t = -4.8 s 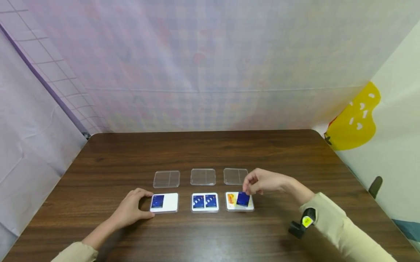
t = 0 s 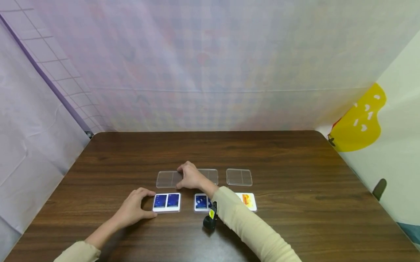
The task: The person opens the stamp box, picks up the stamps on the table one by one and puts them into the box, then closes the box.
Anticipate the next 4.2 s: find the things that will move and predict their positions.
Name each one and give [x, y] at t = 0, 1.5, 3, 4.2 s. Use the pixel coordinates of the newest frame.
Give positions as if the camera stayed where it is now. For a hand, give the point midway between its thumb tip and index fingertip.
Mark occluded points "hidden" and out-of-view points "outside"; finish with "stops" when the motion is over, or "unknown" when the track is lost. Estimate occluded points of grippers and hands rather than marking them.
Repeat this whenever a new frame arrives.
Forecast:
clear plastic box lid: [169, 179] [166, 201] [166, 202] [162, 201]
left hand: [164, 202] [164, 202] [164, 201] [202, 201]
right hand: [184, 178] [184, 200] [183, 197] [220, 175]

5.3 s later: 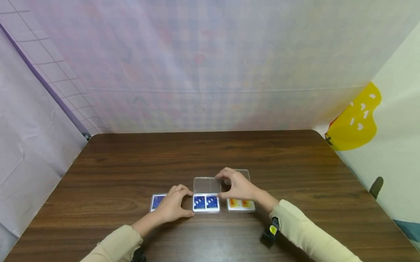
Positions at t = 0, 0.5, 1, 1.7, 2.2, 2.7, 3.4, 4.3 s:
clear plastic box lid: [207, 186] [209, 198] [206, 201] stops
left hand: [200, 202] [200, 202] [200, 202] [200, 202] [200, 202] [200, 202] [217, 198] unknown
right hand: [222, 185] [225, 197] [223, 200] [220, 201] [220, 202] [222, 199] [250, 175] unknown

